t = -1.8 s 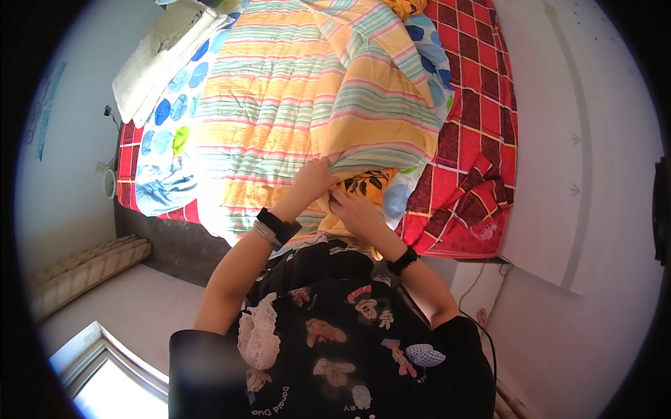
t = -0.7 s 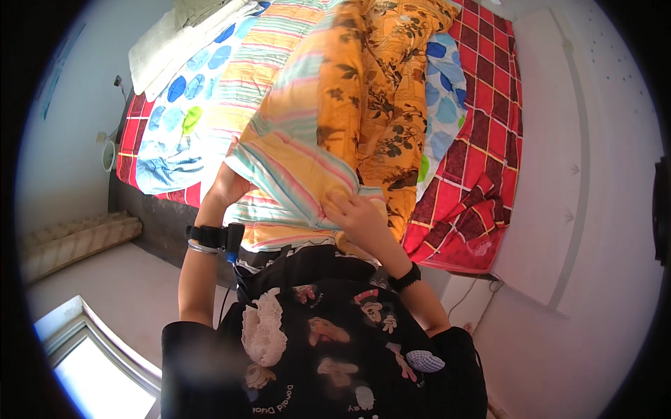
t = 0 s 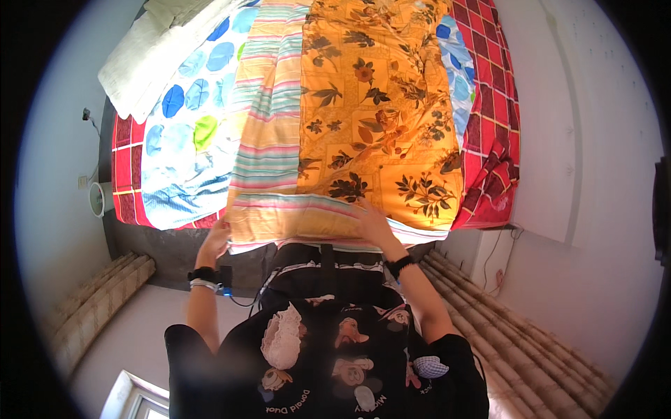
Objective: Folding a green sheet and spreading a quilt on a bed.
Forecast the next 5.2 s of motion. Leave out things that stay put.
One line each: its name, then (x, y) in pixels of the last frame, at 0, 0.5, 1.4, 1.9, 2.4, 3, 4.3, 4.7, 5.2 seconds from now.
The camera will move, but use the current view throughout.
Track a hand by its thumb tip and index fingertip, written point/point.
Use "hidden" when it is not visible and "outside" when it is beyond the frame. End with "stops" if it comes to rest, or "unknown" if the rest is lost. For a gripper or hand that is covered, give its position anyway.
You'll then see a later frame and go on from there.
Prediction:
orange floral and striped quilt: (346, 100) (345, 104) (358, 116) (349, 115) (321, 109) (299, 105) (290, 125) (294, 106) (296, 117)
left hand: (236, 223)/(239, 212) (239, 223)/(242, 213) (230, 207)/(229, 205) (233, 213)/(225, 195) (260, 233)/(258, 211) (244, 221)/(239, 207) (237, 255)/(235, 234) (233, 259)/(218, 234) (218, 234)/(233, 232)
right hand: (358, 223)/(354, 202) (396, 227)/(399, 211) (448, 223)/(440, 219) (441, 241)/(445, 237) (307, 226)/(302, 190) (321, 251)/(329, 240) (321, 218)/(321, 210) (249, 248)/(251, 218) (236, 260)/(239, 244)

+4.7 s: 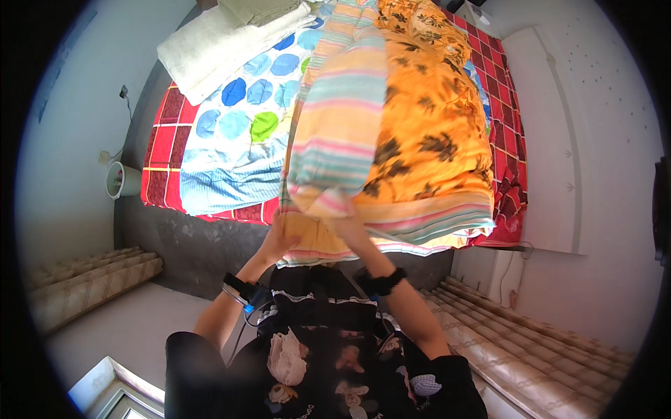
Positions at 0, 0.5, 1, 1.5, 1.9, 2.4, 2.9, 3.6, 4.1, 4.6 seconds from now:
orange floral and striped quilt: (393, 100) (382, 114) (384, 117) (393, 123) (395, 120) (395, 122) (395, 120) (394, 121) (397, 124) (402, 126)
left hand: (298, 234)/(287, 207) (288, 207)/(299, 210) (303, 218)/(307, 222) (283, 202)/(286, 199) (278, 190)/(275, 190) (316, 203)/(311, 207) (310, 204)/(305, 210) (302, 208)/(298, 211) (305, 207)/(302, 208) (281, 215)/(277, 216)
right hand: (333, 212)/(340, 185) (303, 234)/(306, 221) (315, 245)/(312, 226) (409, 249)/(413, 241) (443, 247)/(434, 244) (452, 232)/(448, 231) (445, 206)/(445, 198) (458, 229)/(448, 216) (469, 223)/(468, 213) (485, 244)/(480, 231)

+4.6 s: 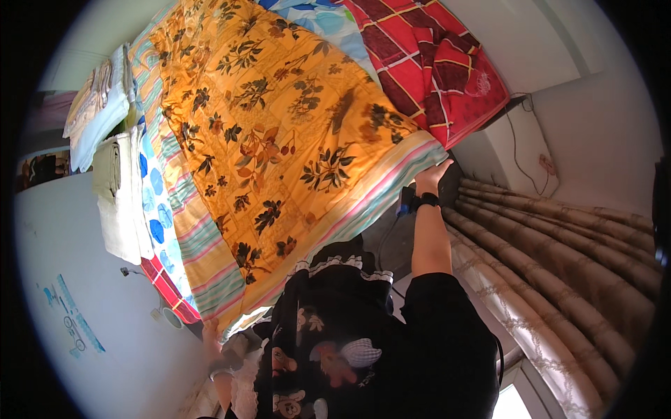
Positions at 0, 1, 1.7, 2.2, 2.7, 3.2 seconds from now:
orange floral and striped quilt: (257, 126) (256, 123) (223, 119) (223, 119) (205, 108) (206, 103)
left hand: (214, 314)/(217, 311) (228, 315)/(229, 309) (237, 299)/(237, 296) (186, 226)/(188, 237) (182, 222)/(174, 216) (181, 223)/(174, 215)
right hand: (453, 155)/(435, 142) (419, 183)/(420, 188) (286, 241)/(287, 230) (254, 211)/(261, 208) (173, 135)/(175, 123) (186, 137)/(182, 130)

